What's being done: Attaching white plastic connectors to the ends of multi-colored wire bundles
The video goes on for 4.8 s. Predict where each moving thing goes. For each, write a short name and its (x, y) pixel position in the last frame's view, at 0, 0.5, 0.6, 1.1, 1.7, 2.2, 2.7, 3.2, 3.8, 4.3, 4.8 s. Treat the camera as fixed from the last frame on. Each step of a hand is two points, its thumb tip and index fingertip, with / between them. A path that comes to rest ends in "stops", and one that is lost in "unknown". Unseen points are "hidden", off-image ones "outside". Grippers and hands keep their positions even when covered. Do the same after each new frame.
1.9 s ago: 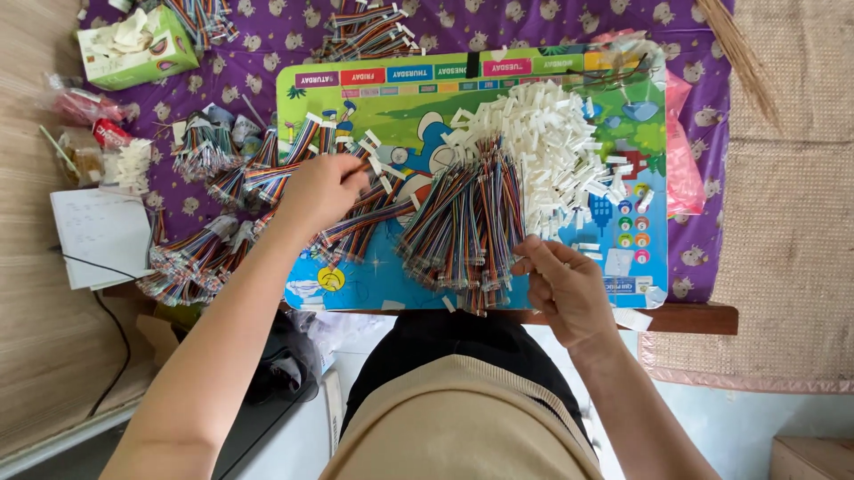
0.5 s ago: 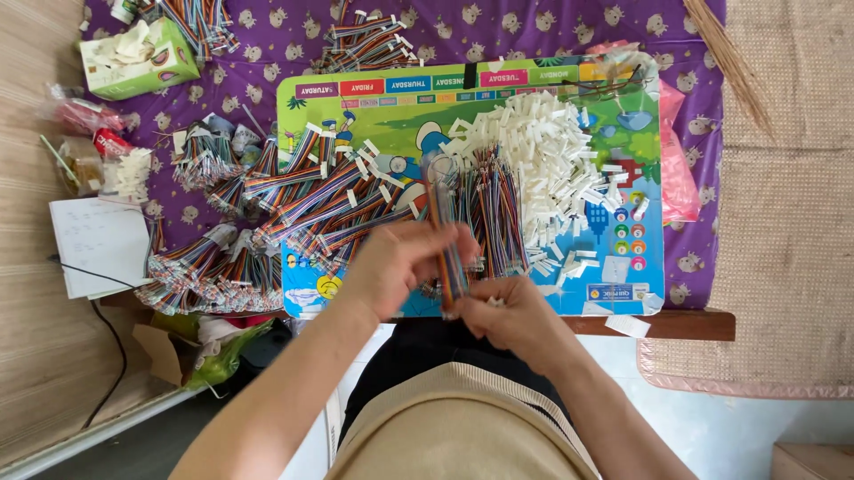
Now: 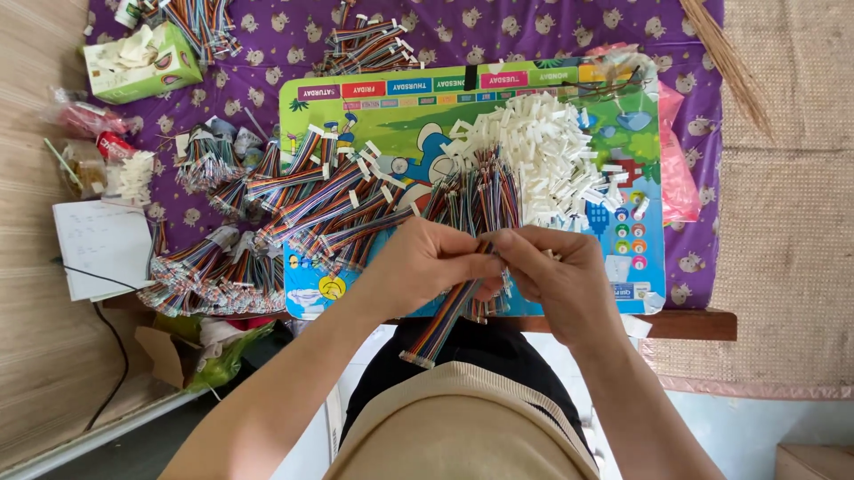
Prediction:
multi-colored wire bundle: (455, 301) (448, 309) (448, 308) (456, 307) (450, 313) (443, 293) (441, 296) (440, 301) (425, 298) (414, 304) (413, 306)
white plastic connector: hidden hidden hidden hidden hidden hidden hidden (490, 270) (490, 276) (498, 288) (497, 289)
handful of white plastic connectors: (548, 256) hidden hidden hidden (535, 293) (532, 288) (531, 279) (522, 305) (545, 280) (553, 283) (553, 285)
left hand: (495, 268)/(500, 270) (496, 285)/(499, 288) (494, 285)/(497, 288) (503, 292)/(503, 295) (502, 291)/(500, 297) (488, 266)/(491, 275) (486, 274)/(492, 276) (499, 297)/(507, 295) (486, 306)/(488, 308) (481, 305)/(480, 312) (478, 304)/(480, 310)
right hand: (498, 233)/(484, 243) (494, 246)/(483, 260) (498, 241)/(487, 259) (499, 249)/(498, 272) (505, 244)/(501, 278) (514, 233)/(487, 261) (522, 267)/(493, 228) (495, 254)/(491, 253) (499, 293)/(488, 274) (513, 300)/(500, 279) (509, 302)/(496, 284)

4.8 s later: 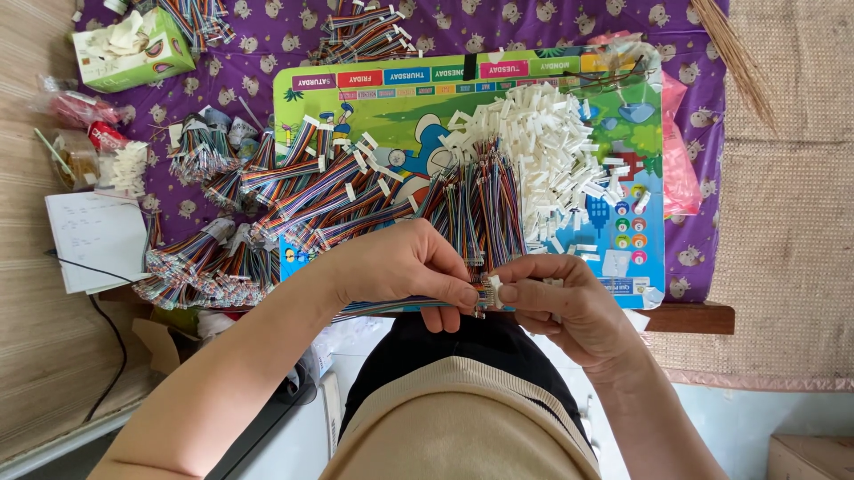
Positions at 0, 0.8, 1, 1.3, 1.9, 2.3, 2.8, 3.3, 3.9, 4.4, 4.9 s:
multi-colored wire bundle: (407, 305) (405, 305) (405, 302) (411, 303) (414, 294) (419, 287) (420, 285) (337, 202) (324, 194) stops
multi-colored wire bundle: hidden hidden hidden hidden hidden hidden hidden hidden (457, 233) (456, 223) (443, 285)
white plastic connector: (494, 287) (489, 293) (486, 288) (492, 294) (492, 287) (492, 274) (490, 266) hidden hidden hidden hidden
handful of white plastic connectors: (551, 283) (537, 291) (536, 288) (540, 290) (535, 291) (533, 285) (529, 280) (545, 277) hidden hidden hidden
left hand: (474, 303)/(476, 309) (471, 306)/(477, 308) (471, 298)/(475, 307) (476, 300)/(481, 312) (465, 293)/(466, 318) (483, 282)/(472, 306) (474, 271)/(451, 293) (392, 203)/(392, 196) (464, 275)/(454, 289) (485, 269)/(491, 271) (475, 224)/(484, 233)
right hand: (506, 299)/(493, 282) (495, 304)/(485, 289) (493, 299)/(485, 285) (499, 303)/(493, 291) (493, 294)/(491, 282) (494, 285)/(490, 273) (489, 274)/(489, 266) (546, 237)/(514, 255) (473, 276)/(465, 281) (476, 291)/(477, 300) (497, 287)/(486, 302)

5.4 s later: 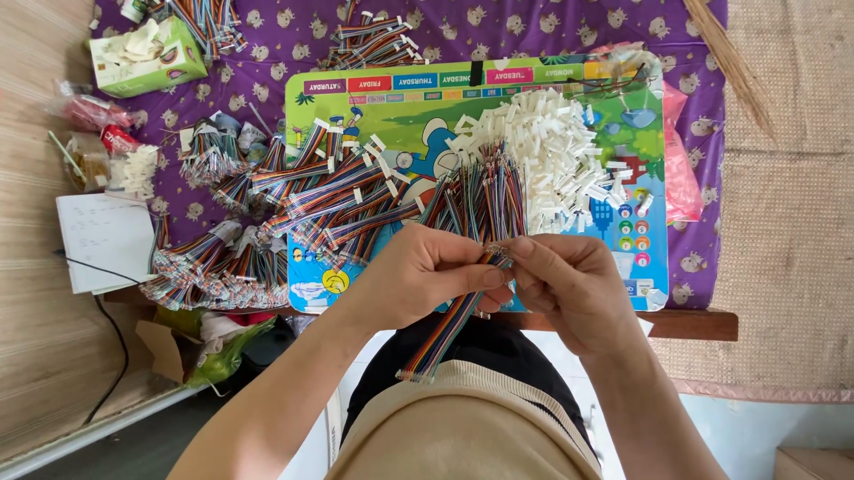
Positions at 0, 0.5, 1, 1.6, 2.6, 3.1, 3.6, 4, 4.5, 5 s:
multi-colored wire bundle: (456, 316) (457, 321) (453, 316) (443, 292) (423, 297) (424, 289) (424, 286) (419, 286) (415, 280) (423, 268)
white plastic connector: hidden hidden hidden hidden (509, 274) (510, 277) (507, 273) (495, 269) (489, 271) (493, 250)
handful of white plastic connectors: hidden hidden hidden (535, 280) hidden hidden (563, 278) (543, 287) (534, 292) (541, 276)
left hand: (507, 280)/(511, 290) (508, 287)/(510, 297) (499, 288)/(505, 290) (491, 262)/(497, 265) (488, 297)/(495, 299) (486, 295)/(492, 299) (486, 292)/(492, 297) (481, 287)/(486, 300) (474, 282)/(473, 305) (480, 264)/(469, 279)
right hand: (521, 243)/(517, 274) (515, 241)/(510, 279) (507, 241)/(510, 277) (532, 221)/(487, 233) (516, 296)/(506, 277) (515, 296)/(502, 278) (511, 291)/(500, 275) (491, 287)/(491, 273) (489, 287)/(484, 277) (492, 268)/(490, 259)

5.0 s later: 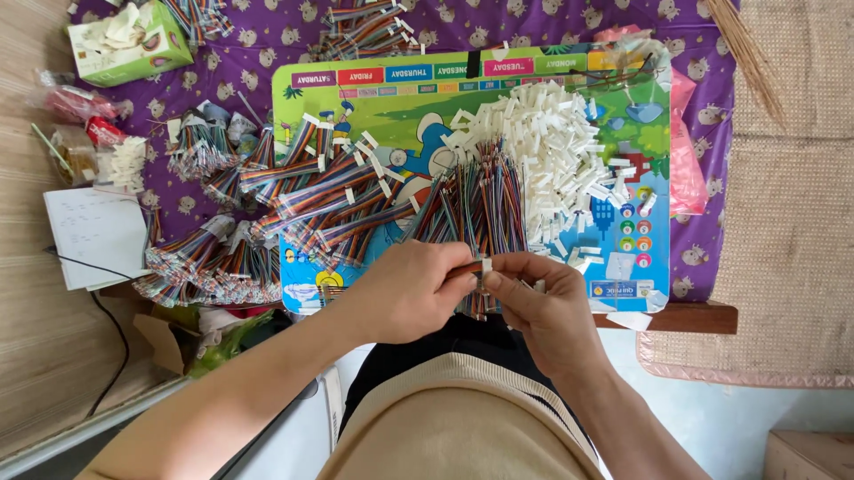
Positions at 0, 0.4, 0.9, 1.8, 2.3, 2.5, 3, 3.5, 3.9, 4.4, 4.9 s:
multi-colored wire bundle: (414, 284) (314, 203) (307, 211) stops
multi-colored wire bundle: hidden hidden (454, 199) (455, 252) (455, 333) (459, 339) (446, 337) (429, 337) (432, 336) (416, 328) (411, 324)
white plastic connector: (487, 267) (417, 230) (354, 196) stops
handful of white plastic connectors: (538, 285) hidden hidden hidden hidden hidden (537, 295) (549, 328) (548, 306) (554, 303) (560, 299)
left hand: (474, 276)/(463, 290) (369, 189)/(370, 183) (469, 252)/(477, 254) (440, 178)/(459, 172) (503, 306)/(503, 313) (500, 309)/(507, 305) (492, 293)/(491, 302) (490, 320)/(493, 332) (498, 338)/(502, 345) (490, 330)/(487, 343) (485, 325)/(484, 333)
right hand: (487, 277)/(485, 266) (494, 248)/(501, 255) (479, 260)/(475, 263) (477, 328)/(464, 334) (512, 249)/(506, 287) (509, 252)/(514, 302) (544, 272)/(499, 241) (510, 307)/(489, 281) (507, 315)/(491, 296) (523, 319)/(508, 296) (516, 313)/(500, 294)

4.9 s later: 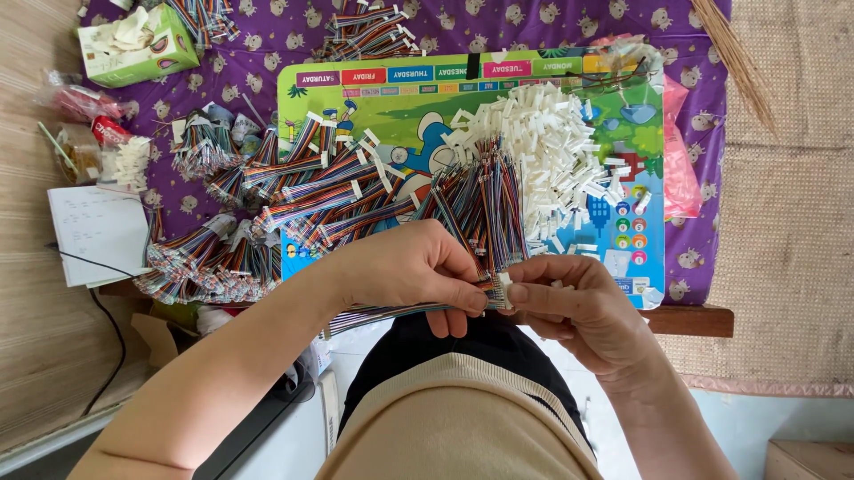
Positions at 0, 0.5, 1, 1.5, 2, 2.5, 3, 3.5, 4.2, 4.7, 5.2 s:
multi-colored wire bundle: (411, 308) (411, 309) (410, 309) (412, 304) (414, 310) (418, 307) (418, 299) (312, 208) (307, 199) stops
multi-colored wire bundle: hidden hidden hidden hidden hidden hidden hidden (456, 237) (485, 201) (449, 267) (451, 290)
white plastic connector: (503, 288) (500, 294) (499, 292) (499, 289) (493, 286) (495, 292) (490, 277) (417, 220) (339, 160) stops
handful of white plastic connectors: (556, 285) (558, 292) (555, 290) (554, 291) (549, 299) (549, 302) (540, 291) hidden hidden hidden hidden
left hand: (483, 306)/(482, 316) (481, 310)/(486, 319) (480, 310)/(484, 318) (481, 304)/(482, 316) (482, 301)/(478, 322) (483, 296)/(478, 324) (475, 279)/(466, 291) (362, 181)/(354, 161) (501, 260)/(508, 264) (489, 218)/(495, 226) (494, 256)/(504, 255)
right hand: (513, 299)/(497, 281) (509, 311)/(498, 294) (506, 307)/(497, 292) (505, 302)/(495, 289) (493, 299)/(493, 290) (494, 297)/(491, 289) (490, 287)/(492, 276) (473, 274)/(488, 279) (487, 281)/(472, 289) (515, 251)/(511, 287) (505, 214)/(503, 249)

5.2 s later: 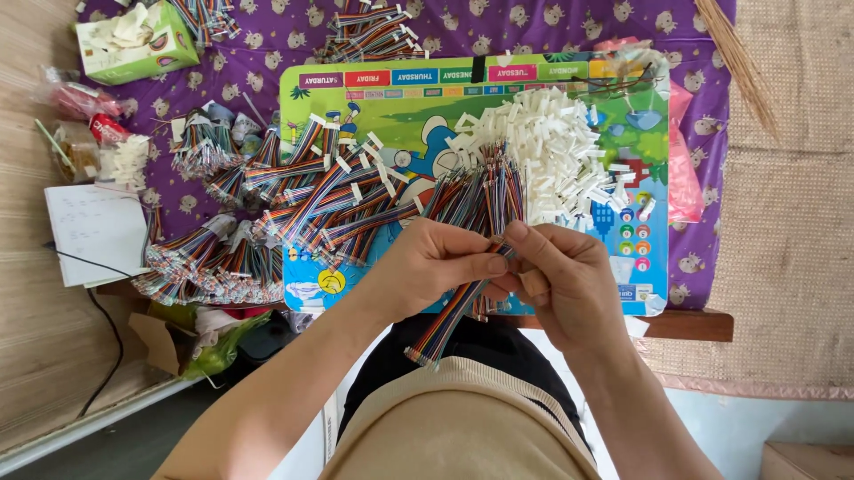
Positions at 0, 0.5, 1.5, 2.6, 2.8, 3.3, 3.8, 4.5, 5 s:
multi-colored wire bundle: (459, 301) (448, 299) (444, 328) (416, 320) (414, 321) (415, 313) (415, 315) (424, 300) (416, 305)
white plastic connector: hidden hidden (511, 281) (505, 306) (502, 307) (499, 296) (491, 299) (499, 284) (490, 296)
handful of white plastic connectors: hidden (546, 284) hidden hidden hidden (552, 302) (540, 306) (545, 301) (534, 306)
left hand: (503, 268)/(513, 267) (500, 262)/(499, 271) (497, 316)/(500, 329) (485, 323)/(484, 333) (484, 321)/(484, 333) (479, 311)/(483, 323) (483, 313)/(482, 332) (478, 290)/(466, 303) (467, 296)/(466, 321)
right hand: (514, 225)/(511, 260) (548, 223)/(512, 220) (504, 290)/(492, 279) (516, 317)/(503, 293) (517, 319)/(504, 295) (506, 309)/(499, 290) (493, 307)/(489, 292) (497, 294)/(498, 284) (489, 304)/(488, 291)

